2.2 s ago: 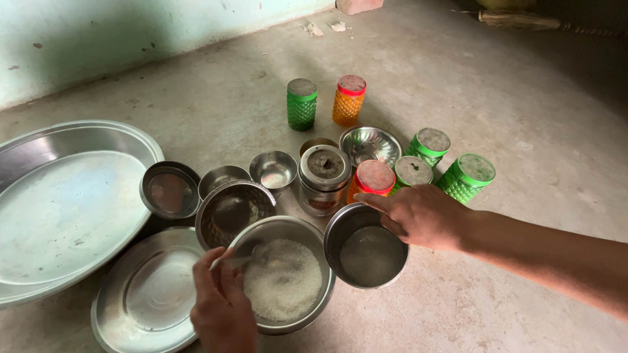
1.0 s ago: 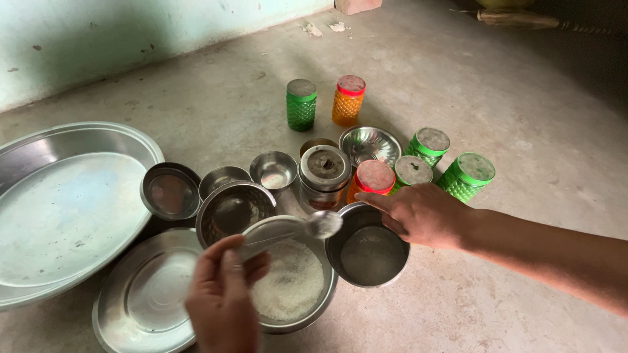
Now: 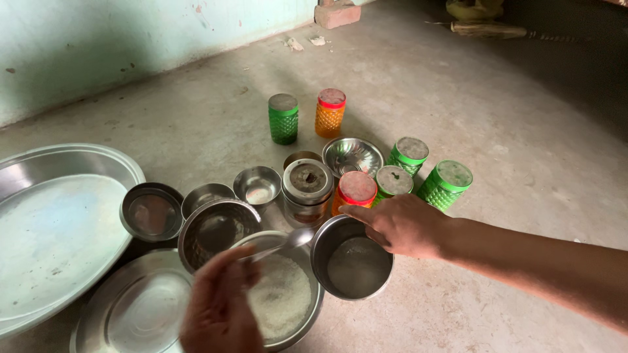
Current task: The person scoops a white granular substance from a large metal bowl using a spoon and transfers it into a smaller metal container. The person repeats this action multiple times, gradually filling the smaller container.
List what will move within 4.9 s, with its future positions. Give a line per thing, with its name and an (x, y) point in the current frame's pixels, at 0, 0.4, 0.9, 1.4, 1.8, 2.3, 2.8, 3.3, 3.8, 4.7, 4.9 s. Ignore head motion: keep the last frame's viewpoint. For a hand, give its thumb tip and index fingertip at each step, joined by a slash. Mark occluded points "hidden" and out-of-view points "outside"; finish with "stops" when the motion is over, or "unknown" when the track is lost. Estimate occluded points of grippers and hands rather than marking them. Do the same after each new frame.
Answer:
small metal spoon: (275, 250) (223, 284) (249, 285) (262, 287) (250, 259) (318, 251) (264, 259) (248, 296) (261, 287) (309, 246) (316, 249)
left hand: (237, 268)/(242, 253) (212, 285)/(215, 276) (226, 297)/(224, 286) (226, 299)/(233, 288) (196, 282)/(204, 266) (279, 262)/(281, 239) (215, 268)/(224, 251) (226, 294)/(221, 285) (221, 301)/(234, 291) (274, 273)/(282, 247) (277, 274)/(287, 252)

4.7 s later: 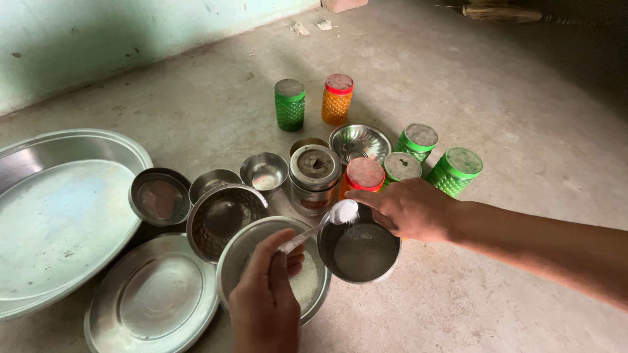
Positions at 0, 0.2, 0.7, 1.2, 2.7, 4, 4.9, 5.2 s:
small metal spoon: (316, 229) (323, 232) (226, 268) (250, 283) (313, 241) (258, 274) (262, 264) (265, 247)
left hand: (281, 255)/(289, 229) (283, 256)/(294, 235) (188, 272)/(195, 257) (227, 281)/(228, 271) (293, 254)/(293, 242) (242, 278)/(242, 269) (226, 282)/(240, 273) (223, 263)/(238, 257)

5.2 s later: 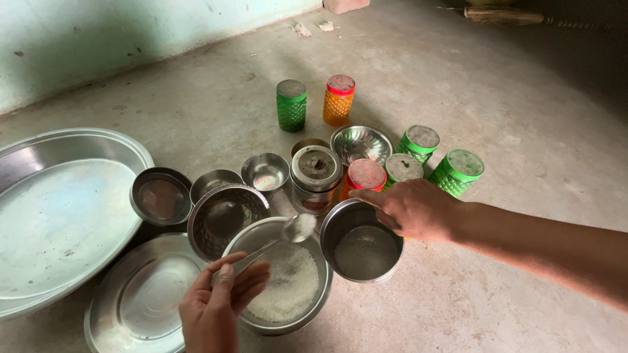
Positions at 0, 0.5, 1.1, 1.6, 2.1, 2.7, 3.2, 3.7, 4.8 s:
small metal spoon: (267, 247) (319, 240) (256, 254) (266, 265) (285, 279) (266, 265) (301, 245) (322, 241) (240, 275)
left hand: (225, 263)/(240, 257) (301, 257)/(311, 234) (234, 262)/(242, 255) (250, 276)/(257, 263) (258, 280)/(272, 276) (219, 278)/(241, 269) (250, 258)/(272, 248) (297, 255)/(311, 238) (227, 271)/(231, 267)

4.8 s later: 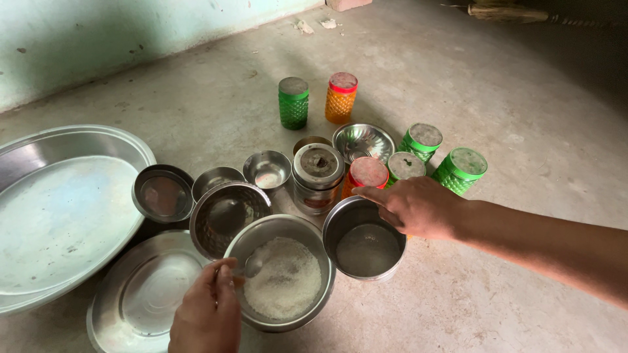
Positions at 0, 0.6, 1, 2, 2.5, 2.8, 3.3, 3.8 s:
small metal spoon: (240, 272) (235, 274) (259, 279) (261, 245) (337, 225) (287, 219) (208, 209) (276, 239)
open cylindrical steel container: (365, 238) (365, 238) (363, 237) (363, 238) (366, 240) (353, 251) (335, 245) (372, 238)
left hand: (228, 268)/(231, 264) (219, 275)/(224, 268) (233, 277)/(245, 275) (209, 251)/(233, 246) (312, 209)/(328, 212) (347, 230)/(338, 238) (198, 205)/(206, 195) (258, 221)/(266, 223)
right hand: (382, 211)/(355, 190) (381, 211)/(355, 189) (381, 210)/(355, 190) (381, 213)/(354, 190) (381, 216)/(356, 192) (364, 223)/(348, 206) (353, 227)/(331, 196) (393, 218)/(369, 190)

